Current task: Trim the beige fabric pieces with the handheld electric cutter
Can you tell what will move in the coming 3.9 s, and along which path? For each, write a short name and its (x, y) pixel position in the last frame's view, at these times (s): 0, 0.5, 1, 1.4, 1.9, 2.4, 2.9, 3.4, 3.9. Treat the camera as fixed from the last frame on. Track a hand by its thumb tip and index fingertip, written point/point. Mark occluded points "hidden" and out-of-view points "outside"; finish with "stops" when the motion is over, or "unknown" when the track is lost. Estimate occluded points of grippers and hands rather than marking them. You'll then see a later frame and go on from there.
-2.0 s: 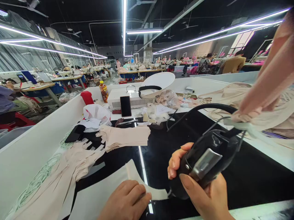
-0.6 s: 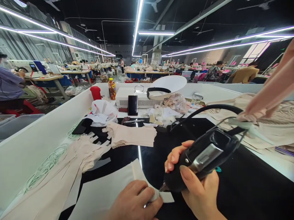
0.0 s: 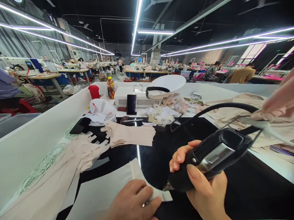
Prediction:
black handheld electric cutter: (210, 158) (212, 159) (203, 165) (215, 166) (204, 151) (188, 133) (180, 136) (173, 136) (170, 138)
beige fabric piece: (114, 193) (114, 191) (112, 192) (113, 191) (123, 184) (134, 183) (133, 183) (131, 183) (131, 184)
left hand: outside/(160, 197) outside/(156, 198) outside/(154, 200) (160, 219)/(154, 199) (139, 190)/(142, 185) (132, 179)/(138, 182) (147, 191)/(152, 172) (144, 197)/(145, 174) (144, 198)/(149, 173)
right hand: (187, 161)/(190, 148) (187, 159)/(189, 148) (180, 168)/(182, 153) (191, 169)/(193, 154) (181, 152)/(187, 142) (169, 136)/(176, 133) (164, 142)/(170, 137) (159, 142)/(165, 137) (157, 143)/(162, 139)

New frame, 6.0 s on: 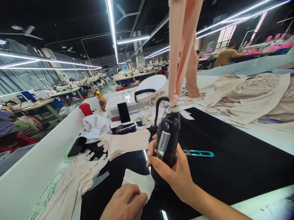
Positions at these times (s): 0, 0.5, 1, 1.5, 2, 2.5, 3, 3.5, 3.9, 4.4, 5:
black handheld electric cutter: (165, 145) (167, 146) (177, 153) (161, 135) (148, 133) (150, 135) (151, 138) (155, 137) (152, 140) (157, 144) (181, 144)
beige fabric piece: (133, 194) (134, 197) (137, 197) (139, 194) (139, 192) (139, 194) (139, 194) (141, 196) (138, 198) (136, 199) (128, 199)
left hand: (136, 199)/(146, 198) (136, 183)/(142, 179) (139, 179)/(143, 175) (140, 182)/(144, 175) (141, 183)/(145, 175) (140, 182)/(144, 176) (140, 183)/(144, 179) (144, 188)/(147, 182) (144, 189)/(148, 186) (144, 191)/(150, 187) (151, 193)/(155, 191)
right hand: (148, 154)/(157, 151) (152, 155)/(155, 143) (160, 162)/(161, 147) (147, 140)/(152, 131) (136, 139)/(141, 131) (137, 140)/(143, 132) (138, 143)/(143, 135) (142, 142)/(147, 133) (138, 147)/(144, 137) (143, 149)/(148, 140) (162, 152)/(166, 139)

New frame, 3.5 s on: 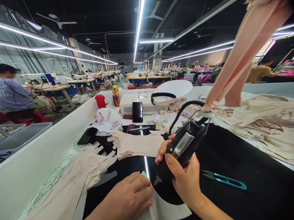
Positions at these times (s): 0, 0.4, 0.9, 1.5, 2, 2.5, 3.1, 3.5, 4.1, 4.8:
black handheld electric cutter: (181, 148) (178, 151) (184, 157) (217, 165) (223, 176) (204, 168) (197, 167) (193, 163) (188, 159) (185, 157)
beige fabric piece: (146, 207) (143, 208) (140, 209) (135, 207) (139, 203) (138, 201) (132, 201) (129, 201) (125, 201) (126, 204)
left hand: (151, 200)/(154, 193) (151, 200)/(155, 198) (149, 202)/(157, 199) (160, 208)/(164, 207) (162, 208)/(166, 207) (157, 208)/(166, 207) (154, 210)/(165, 206) (155, 209)/(165, 206) (156, 217)/(167, 208) outside/(168, 209)
right hand: (165, 150)/(170, 140) (161, 154)/(165, 144) (167, 159)/(171, 149) (191, 169)/(195, 154) (193, 175)/(203, 169) (181, 169)/(190, 167) (173, 169)/(183, 163) (168, 166)/(176, 158) (165, 162)/(174, 152) (166, 158)/(172, 149)

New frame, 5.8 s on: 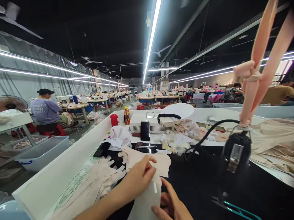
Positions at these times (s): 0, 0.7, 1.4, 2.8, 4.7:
beige fabric piece: (147, 197) (149, 158) (148, 161) stops
beige fabric piece: hidden hidden (82, 201) (76, 205) (143, 191)
left hand: (153, 168)/(156, 165) (136, 150)/(135, 150) (88, 182)/(86, 185) (87, 170)/(81, 180) (147, 178)/(148, 187)
right hand: (153, 204)/(153, 179) (162, 150)/(162, 147) (156, 164)/(155, 158) (145, 185)/(142, 186) unknown

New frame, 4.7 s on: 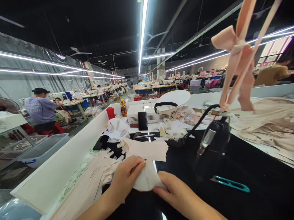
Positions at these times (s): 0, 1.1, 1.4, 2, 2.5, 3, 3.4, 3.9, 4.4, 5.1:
black handheld electric cutter: (212, 144) (212, 144) (212, 144) (214, 169) (212, 177) (210, 177) stops
beige fabric piece: (142, 176) (148, 197) (149, 194) (147, 196) stops
left hand: (145, 165)/(147, 172) (158, 217)/(158, 208) (163, 218)/(167, 218) (175, 219)/outside outside outside outside outside outside outside

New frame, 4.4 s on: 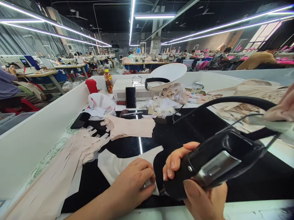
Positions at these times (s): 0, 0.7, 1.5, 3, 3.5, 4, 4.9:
black handheld electric cutter: (214, 163) (211, 162) (210, 160) (208, 155) (209, 131) (215, 134) (211, 137)
beige fabric piece: (131, 167) (131, 167) (130, 167) (130, 169) (127, 172) (123, 171) (123, 171)
left hand: (151, 187)/(155, 184) (153, 185)/(153, 185) (153, 185)/(152, 185) (149, 195)/(151, 200) (157, 180)/(162, 182) (167, 181)/(167, 171) (168, 182)/(168, 171)
right hand: (185, 175)/(188, 149) (186, 172)/(186, 148) (183, 170)/(186, 147) (179, 160)/(185, 143) (186, 132)/(194, 124) (189, 136)/(194, 133) (185, 139)/(191, 136)

